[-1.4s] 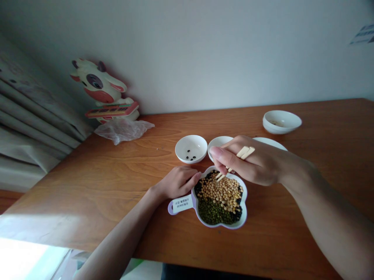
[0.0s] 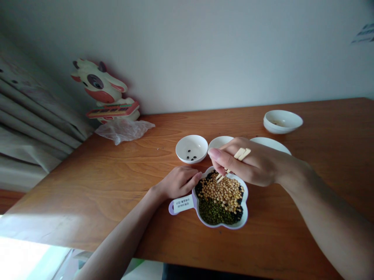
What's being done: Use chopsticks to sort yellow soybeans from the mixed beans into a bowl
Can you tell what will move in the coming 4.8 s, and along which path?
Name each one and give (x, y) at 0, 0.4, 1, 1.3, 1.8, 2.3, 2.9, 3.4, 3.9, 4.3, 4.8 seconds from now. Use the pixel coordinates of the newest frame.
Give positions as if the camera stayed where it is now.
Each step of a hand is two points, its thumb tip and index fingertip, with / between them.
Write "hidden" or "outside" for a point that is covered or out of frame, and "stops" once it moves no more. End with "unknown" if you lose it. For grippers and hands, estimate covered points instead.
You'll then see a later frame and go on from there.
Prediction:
right hand: (207, 153)/(225, 176) (209, 153)/(227, 176) (209, 155)/(228, 177) (207, 154)/(228, 176) (209, 153)/(227, 176) (208, 153)/(227, 176) (211, 159)/(230, 176) (216, 159)/(230, 174) (217, 159)/(230, 176) (217, 157)/(230, 174) (219, 155)/(232, 172)

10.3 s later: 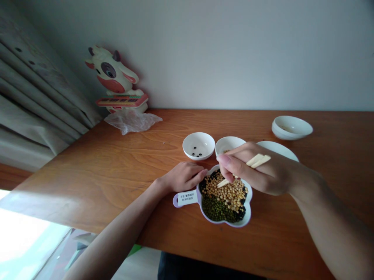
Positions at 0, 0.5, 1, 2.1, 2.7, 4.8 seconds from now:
pair of wooden chopsticks: (246, 167) (238, 173) (242, 159) (244, 175) (259, 164) (245, 169)
right hand: (219, 161)/(236, 185) (209, 168)/(232, 188) (218, 153)/(234, 176) (217, 177)/(241, 184) (232, 162)/(249, 179) (217, 166)/(236, 182)

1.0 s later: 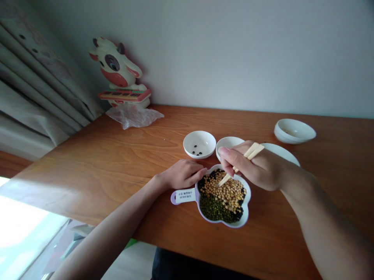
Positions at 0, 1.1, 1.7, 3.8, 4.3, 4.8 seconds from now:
pair of wooden chopsticks: (243, 159) (244, 176) (260, 165) (245, 170) (245, 169) (248, 166)
right hand: (219, 152)/(234, 177) (216, 176)/(240, 185) (232, 162)/(248, 180) (218, 165)/(235, 182) (217, 165)/(234, 182) (219, 159)/(236, 180)

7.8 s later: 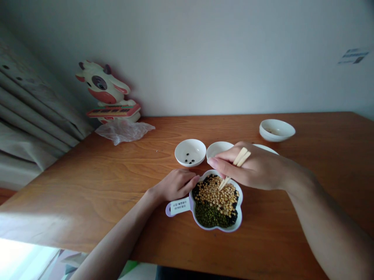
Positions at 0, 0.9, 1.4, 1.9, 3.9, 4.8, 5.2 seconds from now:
right hand: (209, 166)/(233, 179) (208, 162)/(219, 168) (215, 163)/(236, 181) (210, 169)/(239, 177) (210, 165)/(228, 186) stops

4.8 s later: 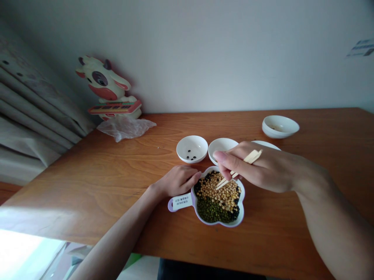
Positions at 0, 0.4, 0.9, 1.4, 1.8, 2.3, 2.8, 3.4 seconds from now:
pair of wooden chopsticks: (241, 166) (240, 166) (241, 165) (247, 164) (248, 166) (265, 193) (267, 212) (256, 199)
right hand: (214, 161)/(231, 182) (214, 162)/(231, 181) (214, 160)/(233, 181) (220, 158)/(233, 177) (232, 153)/(237, 175) (283, 178)/(255, 192) (310, 210)/(270, 219) (303, 193)/(268, 205)

